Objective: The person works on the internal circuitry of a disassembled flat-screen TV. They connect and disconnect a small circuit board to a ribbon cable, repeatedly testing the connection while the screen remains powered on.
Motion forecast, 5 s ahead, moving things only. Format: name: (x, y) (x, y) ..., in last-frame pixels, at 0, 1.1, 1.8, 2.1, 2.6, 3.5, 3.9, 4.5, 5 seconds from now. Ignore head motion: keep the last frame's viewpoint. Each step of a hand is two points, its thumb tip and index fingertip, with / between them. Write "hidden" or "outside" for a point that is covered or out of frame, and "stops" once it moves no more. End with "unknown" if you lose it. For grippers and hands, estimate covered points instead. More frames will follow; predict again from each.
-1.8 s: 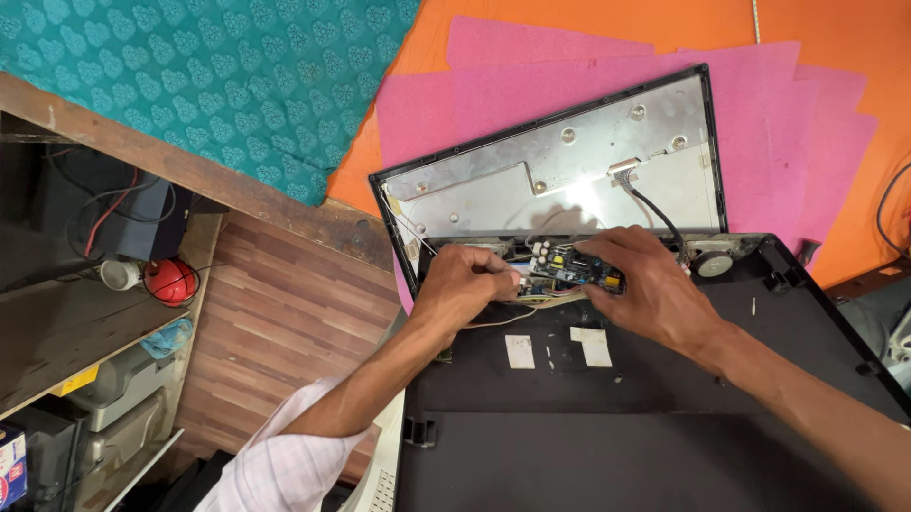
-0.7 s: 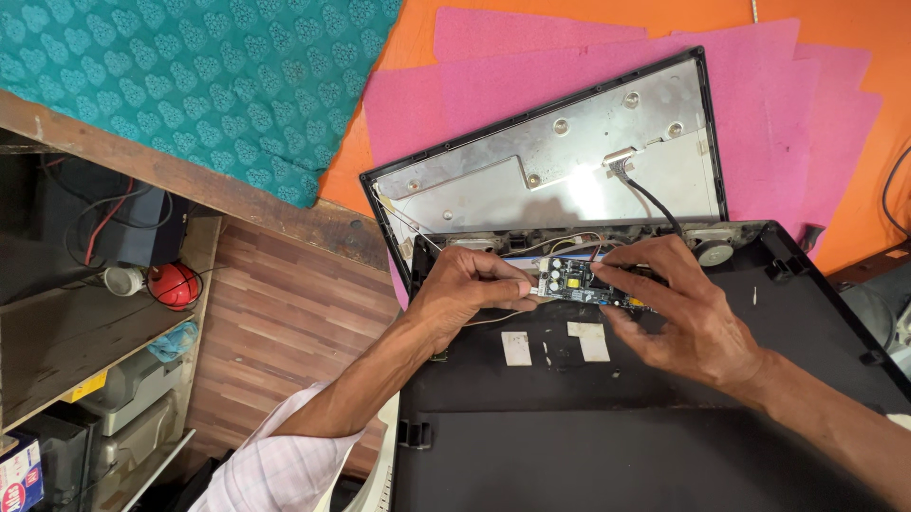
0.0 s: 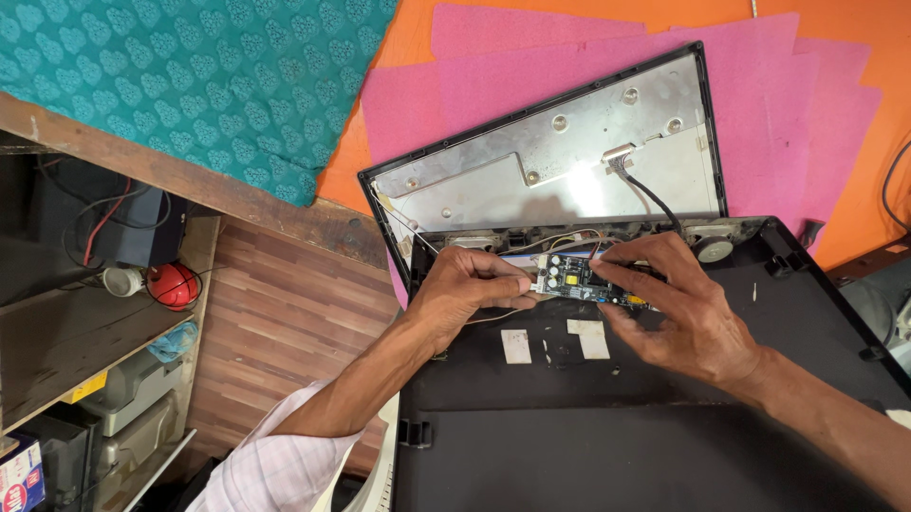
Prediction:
thin white wire with connector: (430, 246) (429, 253) (429, 256) (431, 255) (447, 251) stops
left hand: (523, 284)/(528, 279) (522, 278)/(528, 277) (531, 284)/(533, 277) (531, 293)/(534, 278) stops
right hand: (604, 316)/(592, 268) (605, 313)/(595, 264) (611, 312)/(601, 262) (611, 314)/(600, 264) (609, 315)/(600, 266) (609, 316)/(601, 263) (608, 316)/(599, 268) (612, 316)/(600, 270) (613, 302)/(604, 253)

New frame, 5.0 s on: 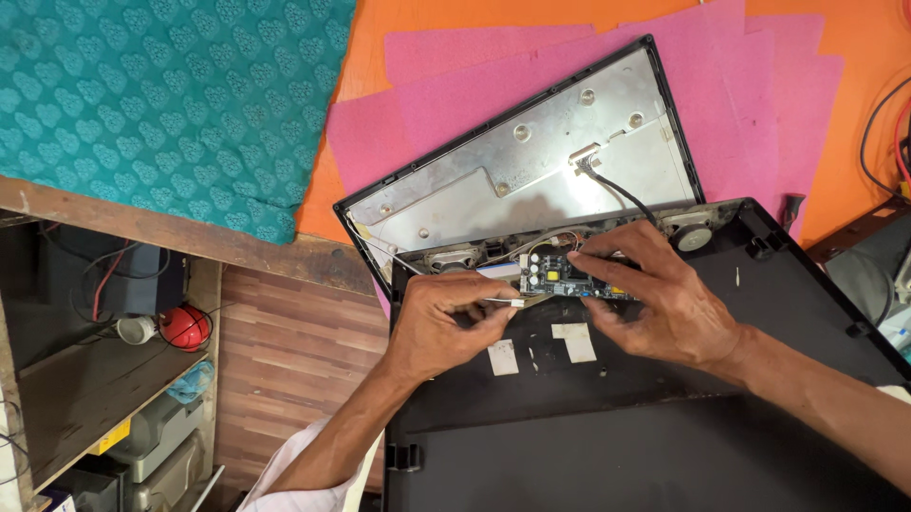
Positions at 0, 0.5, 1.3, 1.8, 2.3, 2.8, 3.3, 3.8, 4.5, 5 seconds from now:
small circuit board: (567, 276) (568, 279) (572, 285) (579, 288) stops
thin white wire with connector: (417, 272) (438, 249) (430, 259) (429, 264) (430, 266) (434, 264) (427, 271) (433, 264) (432, 270) (426, 270)

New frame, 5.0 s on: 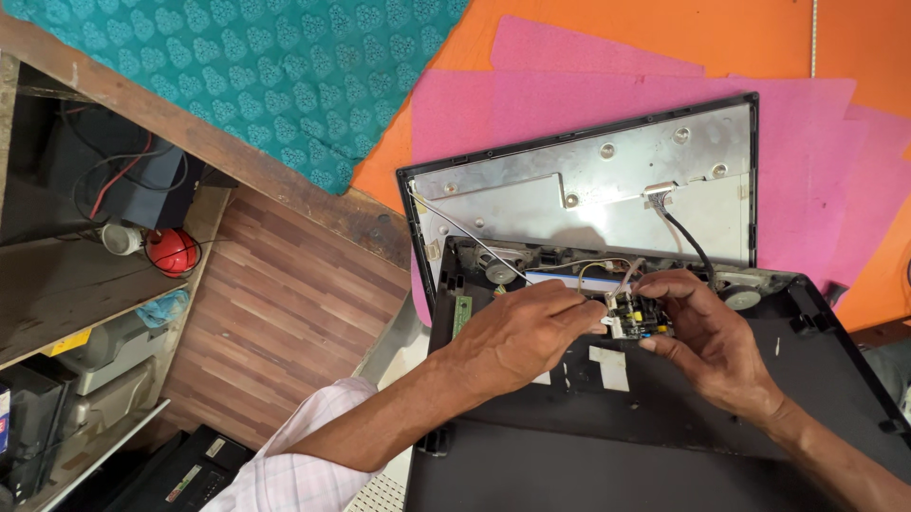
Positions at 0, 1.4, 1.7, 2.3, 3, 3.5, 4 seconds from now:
left hand: (586, 332)/(597, 311) (585, 333)/(591, 314) (581, 331)/(591, 311) (579, 325)/(597, 305) (572, 323)/(593, 310) (587, 326)/(592, 310) (572, 319)/(591, 312)

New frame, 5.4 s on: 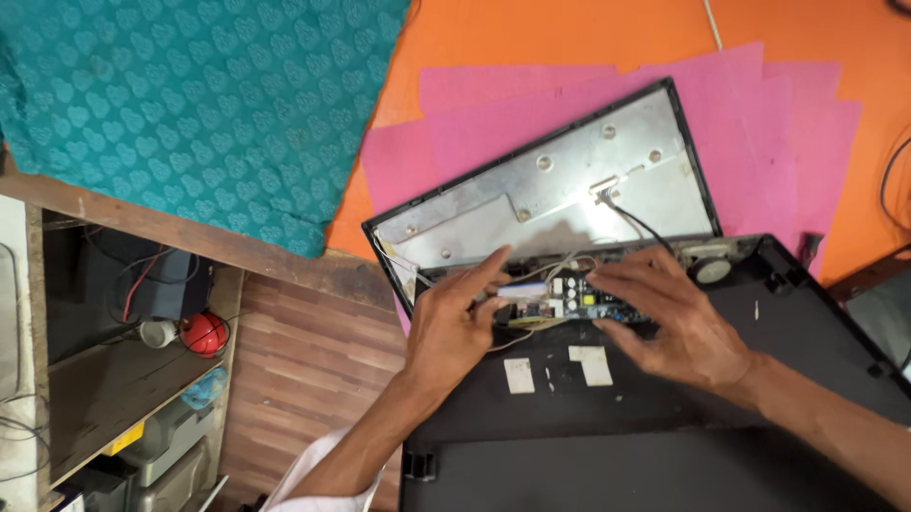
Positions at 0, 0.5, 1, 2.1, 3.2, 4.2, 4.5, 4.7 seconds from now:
small circuit board: (595, 300) (582, 304) (594, 334) (584, 349) (552, 378) (546, 383) stops
thin white wire with connector: (433, 283) (451, 294) (406, 380) stops
thin white wire with connector: hidden hidden hidden hidden (369, 473) (499, 408) (492, 406) (487, 413)
left hand: (497, 303)/(506, 250) (457, 307)/(467, 237) (400, 326)/(378, 300) (412, 368)/(422, 352) outside/(323, 490) (490, 414)/(487, 397) (479, 418)/(491, 405) (482, 421)/(482, 408)
right hand: (595, 330)/(588, 277) (586, 334)/(576, 274) (591, 360)/(564, 299) (590, 370)/(572, 324) (566, 400)/(536, 353) (563, 408)/(537, 366) stops

